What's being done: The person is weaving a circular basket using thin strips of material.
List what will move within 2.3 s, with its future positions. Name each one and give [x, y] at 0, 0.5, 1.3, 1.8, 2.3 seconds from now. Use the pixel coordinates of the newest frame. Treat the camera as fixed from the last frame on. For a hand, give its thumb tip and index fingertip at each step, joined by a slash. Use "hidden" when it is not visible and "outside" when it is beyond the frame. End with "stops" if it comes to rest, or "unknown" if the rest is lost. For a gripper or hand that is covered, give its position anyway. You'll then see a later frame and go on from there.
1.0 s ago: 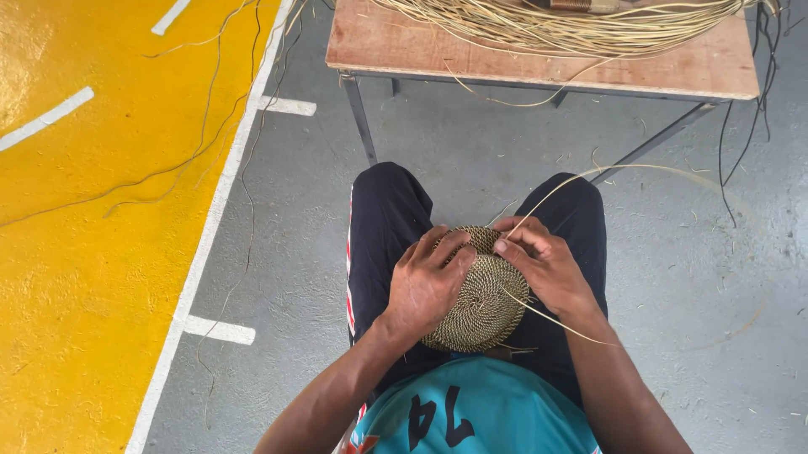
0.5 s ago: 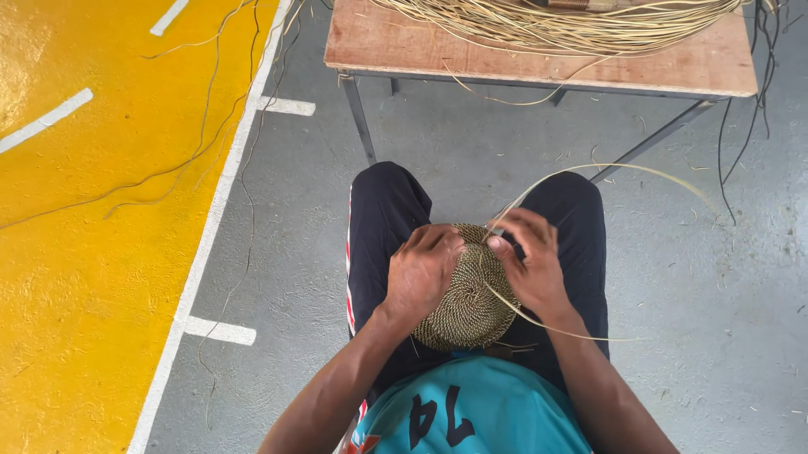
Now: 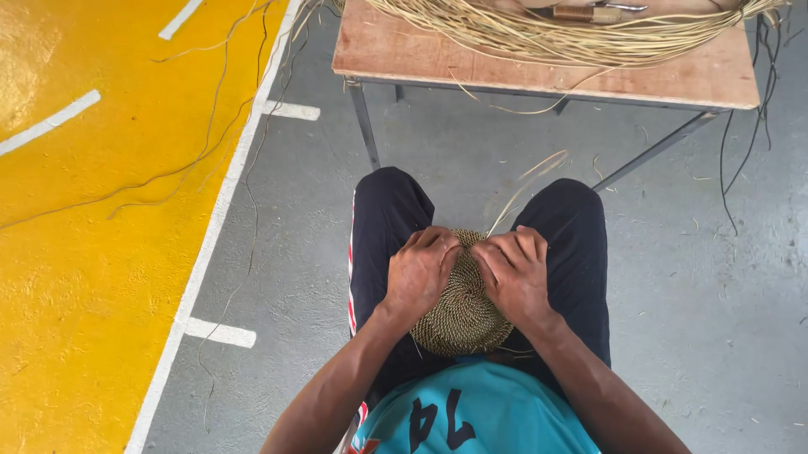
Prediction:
thin pale weaving strip: [537, 172] [516, 175] [557, 250] [528, 235] [485, 246]
right hand: [476, 255]/[474, 249] [474, 244]/[471, 233] [491, 240]/[487, 240] [487, 246]/[481, 234] [461, 340]/[449, 329]

